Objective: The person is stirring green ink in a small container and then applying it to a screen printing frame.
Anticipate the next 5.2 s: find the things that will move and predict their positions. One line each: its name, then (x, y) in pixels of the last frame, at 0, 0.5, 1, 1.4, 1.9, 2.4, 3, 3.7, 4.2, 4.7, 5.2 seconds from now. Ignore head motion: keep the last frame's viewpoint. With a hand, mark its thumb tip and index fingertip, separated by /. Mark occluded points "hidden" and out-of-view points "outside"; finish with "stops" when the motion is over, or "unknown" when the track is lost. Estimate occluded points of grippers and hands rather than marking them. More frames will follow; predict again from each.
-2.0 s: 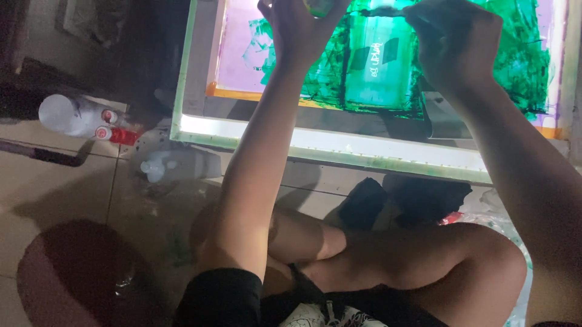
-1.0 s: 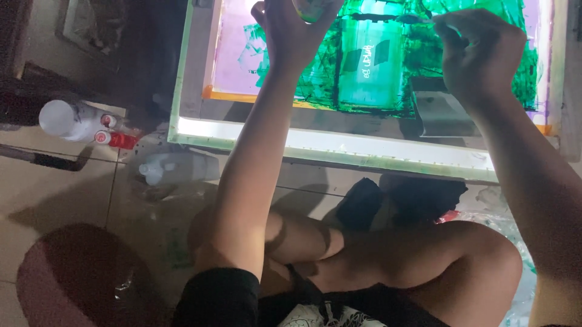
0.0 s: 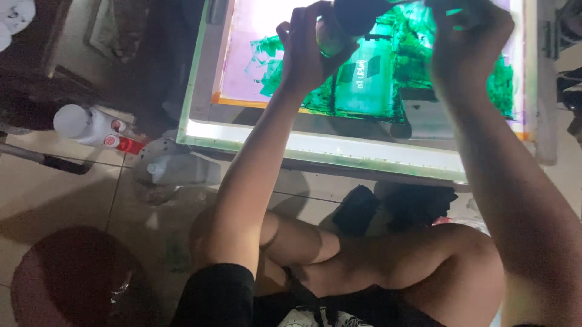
small cup of green ink: (346, 23) (262, 130) (264, 207) (295, 188) (276, 183) (266, 177) (266, 200) (100, 190) (103, 181) (111, 175) (152, 152)
thin stirring stick: (407, 3) (299, 112) (281, 190) (307, 181) (279, 178) (269, 175) (283, 193) (164, 171) (148, 166) (151, 161) (182, 144)
left hand: (357, 45)/(328, 4) (287, 137)/(254, 96) (287, 204)/(266, 174) (287, 195)/(272, 160) (252, 178)/(257, 174) (239, 171)/(243, 167) (253, 200)/(241, 167) (158, 184)/(110, 152) (155, 172)/(113, 164) (159, 169)/(124, 164) (186, 156)/(157, 145)
right hand: (439, 5)/(445, 16) (441, 126)/(449, 97) (273, 213)/(284, 168) (291, 191)/(313, 163) (290, 174)/(285, 160) (282, 167)/(286, 158) (260, 201)/(282, 176) (146, 194)/(145, 141) (161, 175)/(152, 143) (192, 178)/(185, 157) (192, 171)/(196, 167)

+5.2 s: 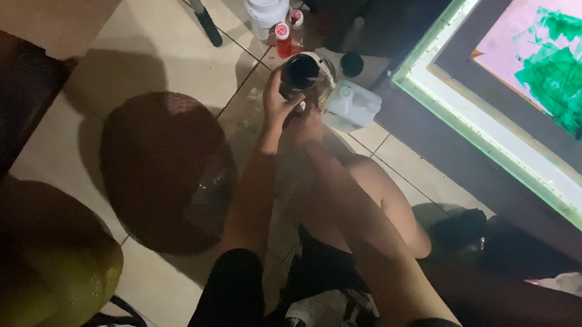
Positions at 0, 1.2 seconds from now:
small cup of green ink: (299, 74) (426, 134)
left hand: (309, 94)/(286, 66) outside
right hand: (299, 112)/(301, 109) outside

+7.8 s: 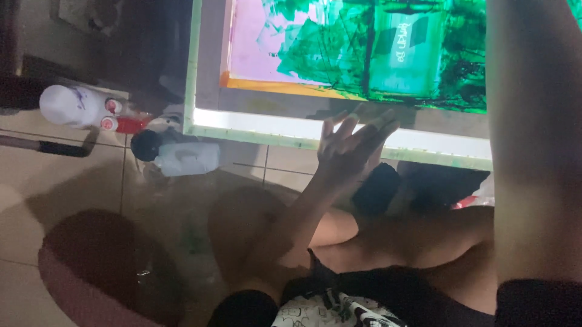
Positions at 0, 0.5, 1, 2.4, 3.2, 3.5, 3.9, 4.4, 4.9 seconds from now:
metal-handled squeegee: hidden hidden (397, 16) (401, 53) (397, 88) (402, 40) (415, 47) (437, 57) (409, 83)
left hand: (385, 129)/(400, 125) (387, 115)/(397, 116) (373, 122)/(392, 110) (370, 127)/(390, 115) (371, 136)/(391, 114) (373, 128)/(391, 113) (373, 128)/(399, 125) (383, 132)/(402, 115) (378, 136)/(399, 121)

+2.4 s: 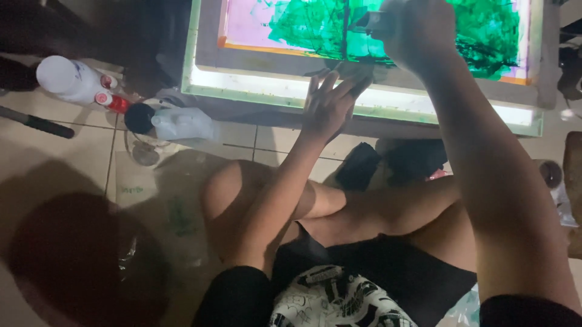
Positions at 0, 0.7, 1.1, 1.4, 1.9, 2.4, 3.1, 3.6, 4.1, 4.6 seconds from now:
metal-handled squeegee: (375, 24) (373, 51) (375, 13) (387, 15) (406, 18) (383, 46) (382, 32) outside outside outside
left hand: (351, 92)/(369, 76) (353, 100)/(370, 75) (354, 89)/(370, 72) (354, 85)/(377, 80) (364, 94)/(379, 75) (359, 98)/(376, 79) (358, 100)/(375, 80) (358, 94)/(374, 79) (357, 90)/(378, 87) (356, 95)/(375, 90)
right hand: (378, 27)/(389, 27) (375, 49)/(392, 46) (380, 14)/(400, 14) unknown

